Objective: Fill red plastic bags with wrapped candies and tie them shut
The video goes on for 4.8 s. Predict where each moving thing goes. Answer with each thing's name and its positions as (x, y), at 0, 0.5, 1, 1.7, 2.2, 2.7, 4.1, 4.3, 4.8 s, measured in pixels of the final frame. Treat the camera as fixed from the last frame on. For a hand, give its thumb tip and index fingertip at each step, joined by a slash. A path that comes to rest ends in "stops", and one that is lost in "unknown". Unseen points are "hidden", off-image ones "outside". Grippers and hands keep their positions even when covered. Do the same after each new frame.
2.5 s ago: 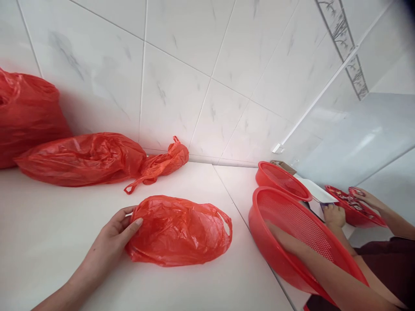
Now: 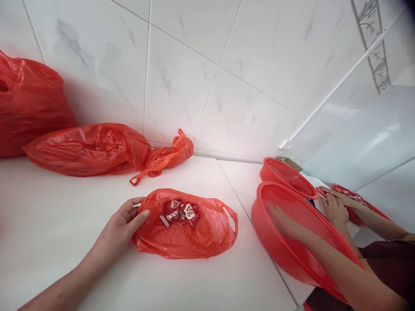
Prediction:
red plastic bag: (184, 225) (185, 224) (184, 224) (187, 229) (188, 231) (189, 230) (171, 192) (174, 191) (179, 189)
left hand: (151, 208)/(152, 197) (152, 208)/(153, 196) (152, 209)/(153, 196) (149, 210)/(153, 202) (148, 212)/(152, 204) (147, 210)/(150, 203) (125, 156)/(122, 151) (135, 150)/(128, 138) (128, 156)/(129, 129)

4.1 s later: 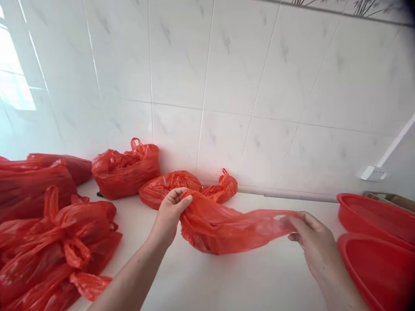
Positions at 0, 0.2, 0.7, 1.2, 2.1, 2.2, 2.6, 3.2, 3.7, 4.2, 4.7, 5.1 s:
red plastic bag: (224, 228) (227, 227) (230, 226) (226, 249) (239, 253) (236, 257) (233, 258) (235, 252) (227, 273) (169, 239) (94, 248) (106, 245)
left hand: (194, 196)/(191, 192) (200, 192)/(195, 183) (196, 196)/(196, 177) (221, 221)/(221, 212) (220, 231)/(226, 238) (220, 233)/(222, 238) (221, 235)/(220, 238) (233, 301)/(228, 303) (217, 269)/(232, 259) (160, 226)/(172, 226) (105, 216)/(108, 196) (197, 218)/(202, 198)
right hand: (287, 215)/(284, 217) (288, 207)/(283, 208) (295, 194)/(293, 197) (239, 227)/(234, 204) (253, 221)/(226, 221) (239, 234)/(224, 215) (238, 228)/(226, 220) (246, 223)/(241, 223) (234, 232)/(230, 237) (234, 231)/(231, 232) stops

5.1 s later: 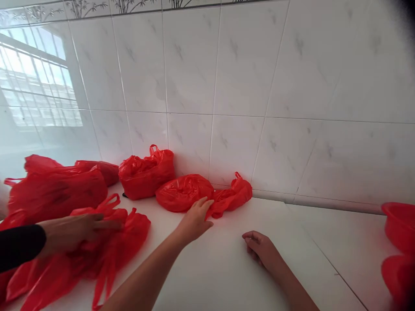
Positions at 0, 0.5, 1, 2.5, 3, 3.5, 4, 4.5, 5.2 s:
red plastic bag: hidden (245, 227) (254, 225) (269, 235) (271, 238) (263, 247) (260, 253) (254, 261) (257, 260)
bunch of crumpled red plastic bags: (231, 196) (244, 204) (220, 190) (229, 201) (229, 201) (228, 196) (233, 200) stops
red candy with gold lettering: hidden hidden hidden (265, 256) (265, 256) (277, 277) hidden hidden (281, 284)
left hand: (208, 222)/(213, 202) (250, 257)/(253, 245) (226, 218)/(221, 206) (232, 242)/(248, 230) (244, 252)/(253, 257) (227, 228)/(230, 219) (253, 258)/(259, 258) (255, 268)/(262, 271) (254, 270)/(270, 242)
right hand: (246, 239)/(243, 240) (252, 241)/(250, 236) (268, 243)/(269, 241) unknown

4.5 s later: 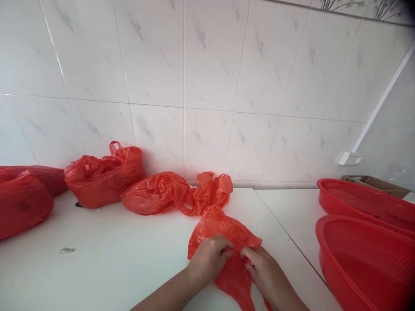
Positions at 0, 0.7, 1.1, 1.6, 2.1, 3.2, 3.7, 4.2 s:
red plastic bag: (227, 246) (229, 245) (222, 228) (231, 241) (220, 233) (232, 260) (222, 266) (213, 269)
red candy with gold lettering: hidden (249, 260) (249, 261) (249, 262) (229, 276) hidden hidden hidden
left hand: (227, 252)/(234, 253) (226, 254)/(239, 226) (192, 207)/(196, 209) (190, 251)/(205, 231) (195, 264)/(209, 251) (191, 242)/(200, 243) (177, 218)/(182, 215) (207, 274)/(216, 281)
right hand: (254, 266)/(243, 263) (250, 262)/(240, 250) (262, 263)/(250, 262) (246, 259)/(242, 260) (231, 272)/(219, 268) (235, 264)/(232, 245) (243, 305)/(231, 254) outside/(220, 298)

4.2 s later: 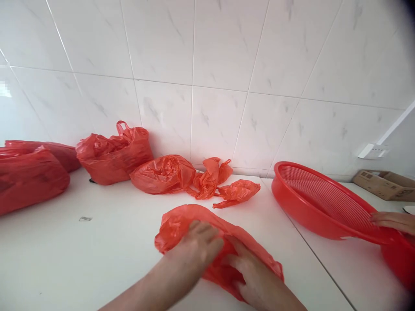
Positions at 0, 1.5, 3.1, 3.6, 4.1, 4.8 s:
red plastic bag: (217, 246) (225, 263) (214, 246) (213, 246) (212, 246) (213, 249)
handful of red wrapped candies: hidden hidden hidden hidden (369, 271) (268, 250)
left hand: (212, 250)/(220, 257) (203, 255)/(214, 236) (184, 230)/(182, 226) stops
right hand: (242, 284)/(222, 271) (240, 291)/(228, 235) (372, 263)/(360, 243) unknown

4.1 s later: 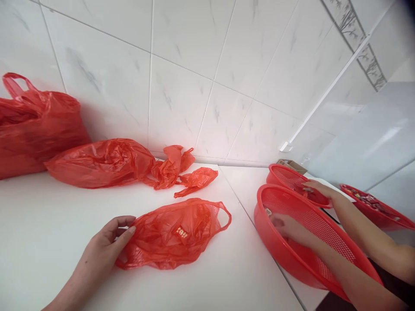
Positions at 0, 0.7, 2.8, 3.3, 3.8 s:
handful of red wrapped candies: (278, 223) (220, 225) (171, 230) stops
dark red and white wrapped candies: hidden hidden hidden (196, 211) (164, 232)
right hand: (274, 227)/(275, 228) (225, 220)/(222, 221) unknown

